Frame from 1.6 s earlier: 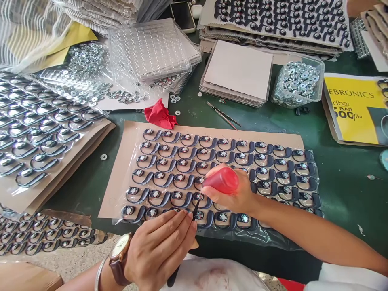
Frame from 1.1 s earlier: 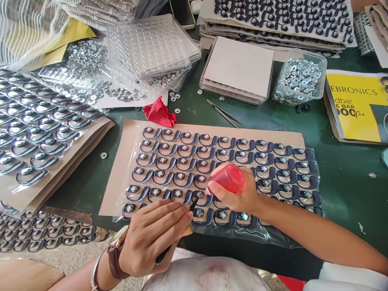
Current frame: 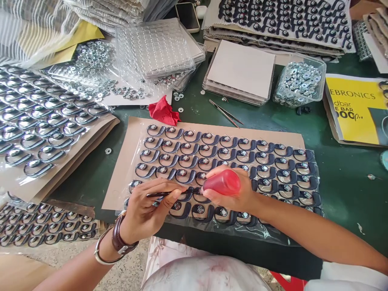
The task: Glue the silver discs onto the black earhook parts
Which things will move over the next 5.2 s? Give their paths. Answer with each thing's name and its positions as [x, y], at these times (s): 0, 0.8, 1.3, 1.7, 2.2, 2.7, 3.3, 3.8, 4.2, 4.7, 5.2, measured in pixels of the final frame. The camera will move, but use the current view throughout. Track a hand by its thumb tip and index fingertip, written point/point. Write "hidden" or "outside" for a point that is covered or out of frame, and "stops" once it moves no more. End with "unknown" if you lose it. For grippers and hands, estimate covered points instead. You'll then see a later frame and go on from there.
red glue bottle: [223, 184] [224, 203] [227, 205] [227, 199] [230, 202] [226, 209] [225, 212] [256, 169] [290, 189] [260, 208] [262, 207]
black tweezers: [168, 194] [180, 261] [182, 262] [180, 259] [176, 249] [170, 226] [167, 221] [178, 239] [185, 262] [217, 262] [217, 261]
left hand: [179, 191]/[186, 192] [188, 260]/[196, 245] [190, 259]/[197, 245] [187, 257]/[196, 243] [182, 246]/[194, 239] [178, 221]/[188, 223] [179, 217]/[186, 220] [184, 235]/[195, 233] [192, 254]/[204, 246] [224, 263]/[229, 247] [222, 262]/[228, 246]
right hand: [203, 193]/[208, 187] [202, 217]/[210, 208] [206, 214]/[212, 207] [207, 206]/[213, 204] [210, 208]/[216, 212] [206, 218]/[211, 212] [203, 223]/[211, 214] [262, 170]/[241, 179] [276, 189]/[269, 180] [241, 218]/[244, 209] [241, 212]/[246, 209]

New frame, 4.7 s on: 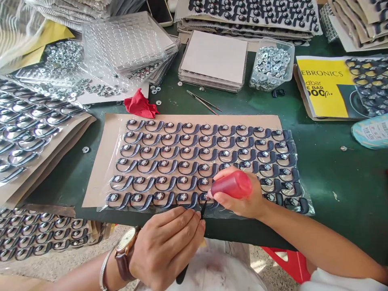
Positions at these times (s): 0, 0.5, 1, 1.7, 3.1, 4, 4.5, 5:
red glue bottle: [232, 185] [233, 184] [233, 180] [236, 180] [232, 160] [231, 160] [229, 160] [233, 162]
black tweezers: [192, 241] [192, 240] [191, 238] [187, 229] [189, 211] [189, 210] [188, 208] [186, 197]
left hand: [199, 241]/[205, 227] [197, 240]/[204, 226] [193, 241]/[204, 225] [191, 226]/[204, 218] [196, 211]/[203, 201] [193, 211]/[202, 201] [192, 208]/[202, 199] [189, 196]/[202, 191]
right hand: [213, 196]/[218, 189] [214, 192]/[219, 189] [213, 188]/[217, 185] [218, 185]/[223, 190] [212, 171]/[217, 163] [213, 167]/[217, 163] [210, 166]/[216, 168] [215, 166]/[219, 167]

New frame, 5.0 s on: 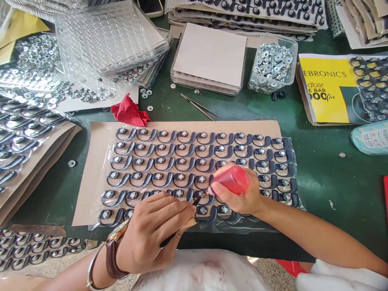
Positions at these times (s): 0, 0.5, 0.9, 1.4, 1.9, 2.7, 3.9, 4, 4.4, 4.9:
red glue bottle: [231, 180] [225, 187] [237, 161] [226, 163] [224, 165] [228, 160] [225, 168] [224, 170] [242, 139] [225, 142]
black tweezers: [181, 221] [175, 208] [177, 216] [184, 213] [185, 214] [183, 207] [175, 179] [175, 178] [178, 195] [188, 187]
left hand: [185, 220]/[198, 215] [183, 206]/[194, 205] [184, 212]/[196, 208] [186, 213]/[196, 203] [187, 212]/[199, 202] [186, 204]/[198, 197] [185, 177]/[194, 177] [185, 176]/[193, 178] [185, 189]/[194, 186] [187, 190]/[199, 180]
right hand: [211, 186]/[216, 184] [206, 198]/[210, 191] [231, 170]/[225, 170] [206, 175]/[212, 169] [206, 172]/[210, 169] [210, 164]/[213, 169] [206, 175]/[211, 171] [204, 177]/[209, 172] [237, 147]/[229, 153] [208, 151]/[211, 145]

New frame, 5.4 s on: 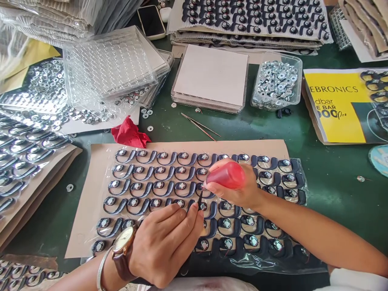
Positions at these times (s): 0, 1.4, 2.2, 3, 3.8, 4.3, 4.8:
red glue bottle: [227, 175] [232, 170] [227, 176] [226, 153] [224, 153] [225, 150] [228, 151]
black tweezers: [193, 230] [179, 206] [175, 193] [189, 202] [195, 206] [195, 207] [189, 201]
left hand: [196, 232]/[203, 218] [186, 201]/[197, 198] [185, 190]/[193, 191] [187, 206]/[200, 195] [195, 217]/[206, 200] [193, 217]/[204, 201] [186, 203]/[202, 193]
right hand: [206, 188]/[212, 181] [213, 173]/[215, 178] [207, 187]/[213, 183] [207, 160]/[211, 159] [205, 162]/[210, 161] [207, 156]/[211, 156] [211, 154]/[215, 163]

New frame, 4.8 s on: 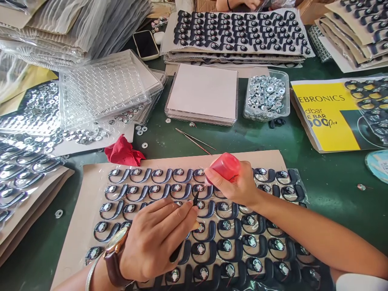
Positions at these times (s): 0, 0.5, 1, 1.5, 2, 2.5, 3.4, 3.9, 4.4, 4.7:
red glue bottle: [224, 168] [222, 173] [225, 169] [222, 151] [219, 153] [222, 151] [220, 154] [218, 156] [256, 147] [248, 153]
black tweezers: [184, 226] [176, 213] [170, 206] [188, 204] [191, 207] [191, 207] [181, 197] [173, 180] [205, 206] [217, 203]
left hand: [182, 229]/[198, 216] [181, 210]/[193, 205] [180, 202]/[188, 201] [187, 208]/[199, 194] [190, 213]/[202, 196] [191, 209]/[201, 196] [184, 195]/[197, 188] [183, 176]/[191, 176] [203, 206]/[216, 195] [219, 206]/[227, 194]
right hand: [206, 172]/[212, 180] [204, 178]/[208, 179] [204, 181]/[211, 181] [204, 159]/[208, 158] [202, 160]/[207, 159] [206, 155]/[209, 156] unknown

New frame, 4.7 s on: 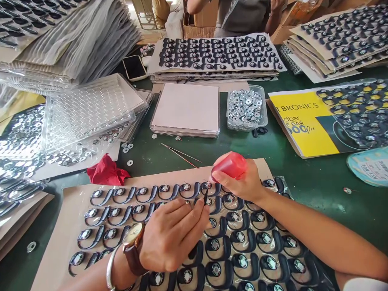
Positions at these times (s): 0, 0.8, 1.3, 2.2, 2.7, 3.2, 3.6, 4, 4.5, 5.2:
red glue bottle: [229, 167] [232, 163] [229, 164] [229, 168] [237, 170] [231, 187] [230, 185] [231, 182] [234, 181] [232, 189]
black tweezers: [199, 224] [204, 224] [202, 223] [187, 199] [187, 237] [204, 245] [205, 245] [204, 245] [199, 250] [188, 231]
left hand: [201, 227]/[210, 212] [203, 234]/[214, 216] [203, 228]/[212, 214] [195, 196]/[204, 195] [187, 233]/[203, 222] [203, 268]/[213, 243] [207, 270]/[214, 244] [206, 267]/[213, 243] [202, 255]/[212, 237] [190, 230]/[203, 223]
right hand: [212, 176]/[216, 172] [215, 169]/[219, 170] [212, 169]/[217, 171] [212, 174]/[216, 177] [224, 190]/[229, 187] [213, 200]/[216, 192] [213, 197]/[217, 191] [214, 192]/[217, 188] [218, 185]/[223, 191] [213, 205]/[217, 196]

